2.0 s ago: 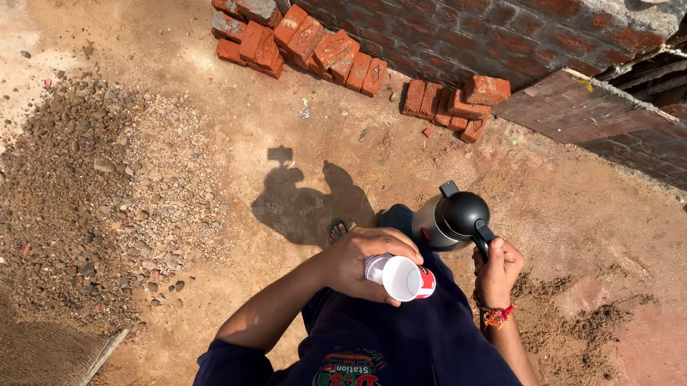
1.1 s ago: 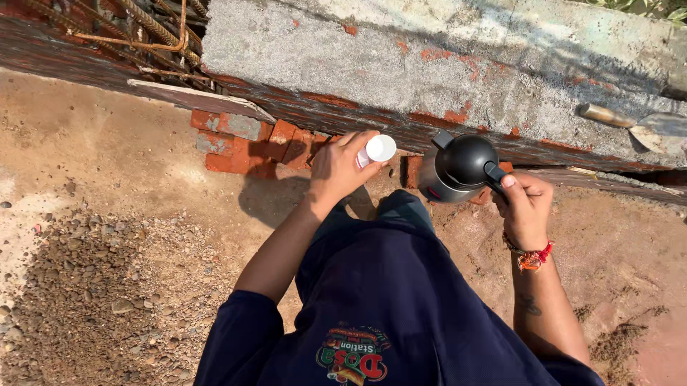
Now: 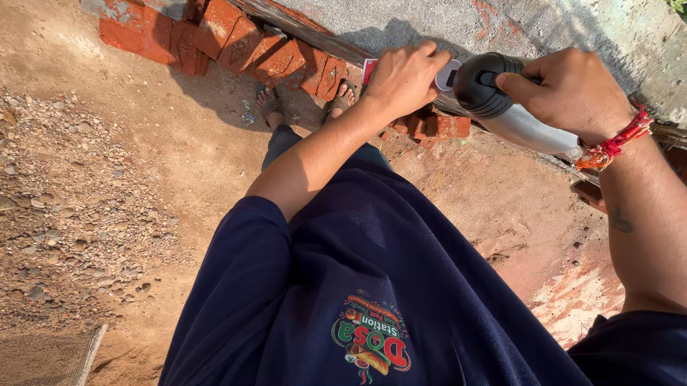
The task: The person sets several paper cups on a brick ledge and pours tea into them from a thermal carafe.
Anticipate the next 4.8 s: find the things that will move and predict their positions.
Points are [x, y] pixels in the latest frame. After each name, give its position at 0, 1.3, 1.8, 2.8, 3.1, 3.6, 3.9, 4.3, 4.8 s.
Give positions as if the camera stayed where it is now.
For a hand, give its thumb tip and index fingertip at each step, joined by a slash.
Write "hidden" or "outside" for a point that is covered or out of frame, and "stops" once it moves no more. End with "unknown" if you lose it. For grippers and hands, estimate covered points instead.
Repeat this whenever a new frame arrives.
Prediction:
steel thermal carafe with black lid: [515, 107] [516, 85] [519, 72] [529, 72] [530, 70] [527, 67] [528, 66] [530, 64] [495, 84]
stack of red paper cups: [370, 73] [377, 67] [375, 59] [379, 55] [378, 53] [374, 49] [374, 46] [373, 47] [360, 59]
red paper cup: [448, 75] [453, 65] [452, 59] [457, 53] [457, 50] [452, 49] [453, 47] [453, 45] [441, 49]
left hand: [428, 85]/[442, 52] [442, 74]/[448, 39] [446, 69]/[445, 38] [445, 60]/[451, 27] [446, 56]/[449, 23] [441, 55]/[446, 21] [446, 40]/[442, 22] [444, 47]/[446, 16] [428, 64]/[433, 27]
right hand: [503, 85]/[524, 94] [492, 60]/[529, 69] [496, 47]/[530, 53] [505, 42]/[537, 41] [500, 39]/[534, 39] [498, 40]/[538, 48] [496, 39]/[532, 43] [498, 36]/[540, 48] [517, 59]/[518, 87]

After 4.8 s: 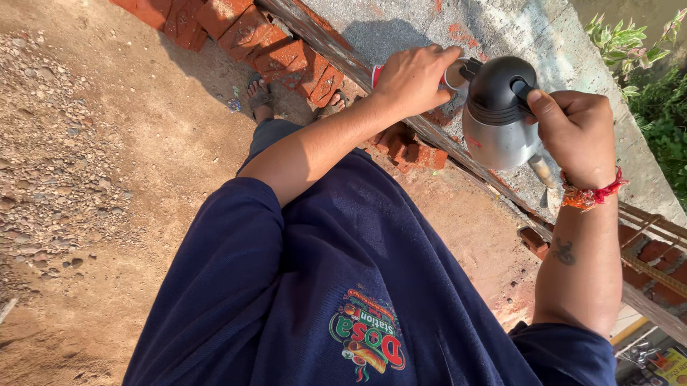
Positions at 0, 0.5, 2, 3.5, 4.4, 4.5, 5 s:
steel thermal carafe with black lid: [502, 113] [525, 130] [540, 112] stops
stack of red paper cups: [378, 76] [360, 80] [387, 155] [360, 149] [353, 136] [348, 138] [339, 153]
red paper cup: [456, 75] [436, 68] [474, 61] stops
red paper cup: hidden hidden hidden [434, 18] [475, 40] stops
left hand: [443, 88]/[452, 54] [419, 82]/[429, 46] [391, 169]/[403, 138] [367, 170]/[370, 133] [361, 139]/[359, 109] [358, 140]/[354, 113] [354, 140]/[347, 120]
right hand: [534, 95]/[530, 120] [557, 147]/[530, 160] [520, 180]/[565, 193] [397, 47]/[403, 43] [374, 136]/[369, 117] [377, 140]/[372, 126] [410, 64]/[424, 57]

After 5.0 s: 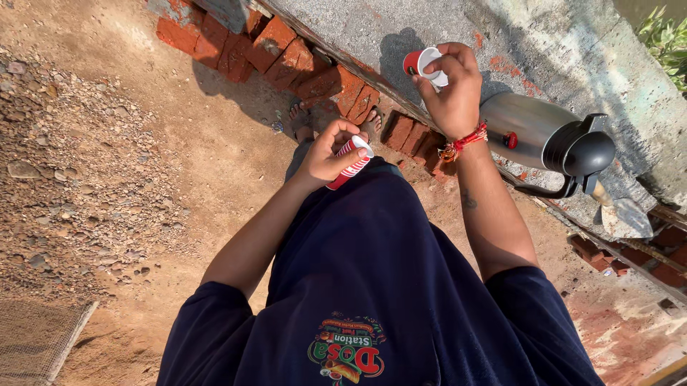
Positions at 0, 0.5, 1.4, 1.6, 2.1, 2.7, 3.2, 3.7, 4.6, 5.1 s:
stack of red paper cups: [349, 163] [352, 169] [346, 160] [345, 164] [346, 156] [342, 149] [338, 149] [339, 148] [364, 161] [356, 159]
red paper cup: [423, 62] [414, 45] hidden hidden [404, 16] stops
red paper cup: hidden hidden [407, 44] [400, 19] outside stops
red paper cup: hidden hidden hidden hidden hidden [351, 96] [448, 12] [440, 11] outside outside
left hand: [363, 151]/[358, 133] [364, 179]/[358, 149] [359, 148]/[354, 133] [358, 154]/[353, 141] [356, 157]/[356, 134] [352, 140]/[348, 123] [348, 139]/[342, 125] [351, 139]/[345, 125] [370, 153]/[374, 136] [367, 148]/[365, 134]
right hand: [418, 80]/[431, 74] [412, 63]/[433, 28] [408, 70]/[416, 64] [404, 46]/[410, 40] [371, 113]/[375, 85] [390, 130]/[393, 118] [450, 36]/outside [433, 33]/outside [385, 170]/[392, 143] [452, 83]/[479, 62]

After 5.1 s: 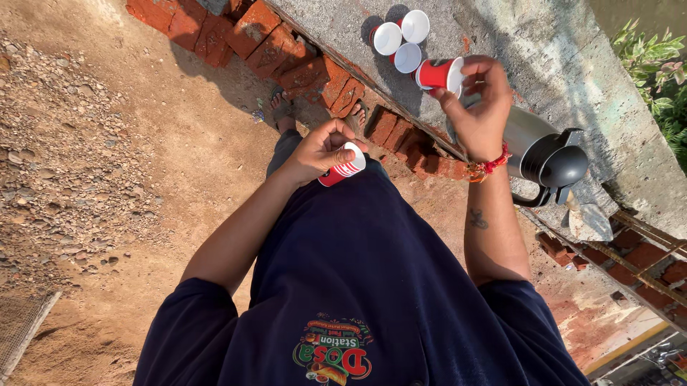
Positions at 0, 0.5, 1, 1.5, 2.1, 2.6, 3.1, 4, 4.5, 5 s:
steel thermal carafe with black lid: [534, 149] [534, 149] [534, 149] [534, 149] [534, 149] [534, 149] [534, 149] [551, 124] [527, 117] [457, 98]
stack of red paper cups: [341, 164] [344, 168] [353, 159] [357, 162] [347, 161] [345, 155] [350, 156] [343, 159] [335, 154] [353, 159]
red paper cup: [441, 76] [446, 26] [439, 28] stops
red paper cup: hidden hidden hidden hidden [469, 25] [457, 33] [462, 53] stops
left hand: [352, 154]/[350, 139] [354, 177]/[348, 152] [361, 164]/[354, 141] [358, 162]/[361, 144] [353, 152]/[360, 141] [350, 145]/[353, 131] [357, 147]/[362, 138] [353, 156]/[355, 145] [345, 152]/[343, 141] [361, 152]/[355, 144]
right hand: [438, 93]/[465, 74] [435, 38]/[471, 9] [419, 90]/[436, 61] [379, 176]/[380, 152] [456, 37]/[487, 11] [445, 41]/[481, 12] [571, 152]/[616, 154] [619, 134]/[603, 148] [600, 86]/[630, 108] [556, 34]/[598, 44]

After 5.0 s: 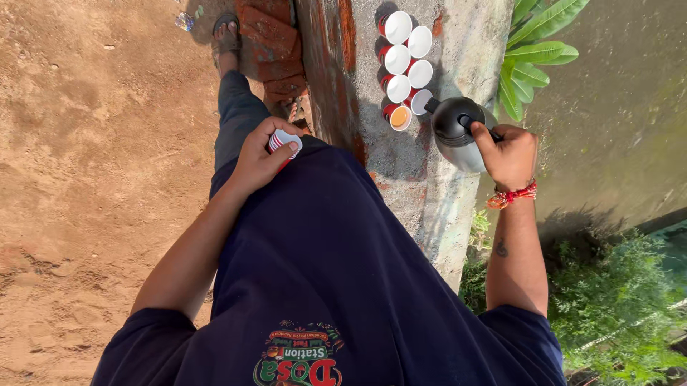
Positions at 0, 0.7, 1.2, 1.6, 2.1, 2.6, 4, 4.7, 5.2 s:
steel thermal carafe with black lid: [463, 132] [445, 137] [439, 132] [436, 135] [432, 137] [431, 137] [434, 137] stops
stack of red paper cups: [284, 146] [294, 131] stops
left hand: [297, 143]/[294, 132] [308, 133]/[303, 123] [311, 133]/[307, 123] stops
right hand: [477, 125]/[494, 145] [463, 118]/[485, 130] [459, 112]/[482, 123] [461, 111]/[486, 120] [458, 110]/[485, 117] [458, 109]/[488, 117] [462, 108]/[494, 116] stops

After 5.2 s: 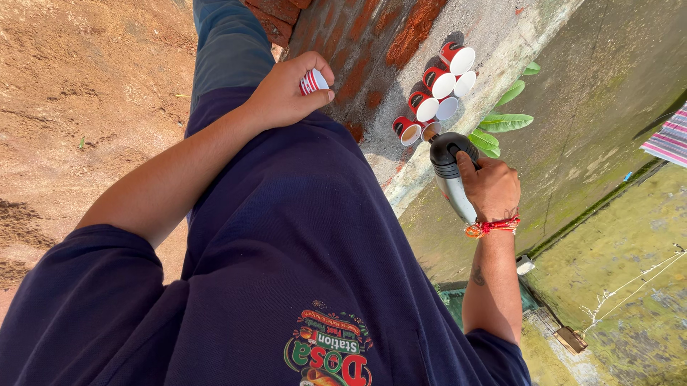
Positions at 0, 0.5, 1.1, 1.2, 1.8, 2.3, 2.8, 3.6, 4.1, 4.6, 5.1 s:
steel thermal carafe with black lid: [454, 173] [455, 172] [456, 172] [456, 172] [456, 171] [458, 172] [463, 176] [473, 165] stops
right hand: [459, 154]/[471, 175] [460, 154]/[472, 174] [459, 152]/[472, 169] [459, 153]/[472, 171] [460, 153]/[473, 171] [465, 154]/[477, 177] [479, 155]/[487, 172] [479, 132]/[493, 154] stops

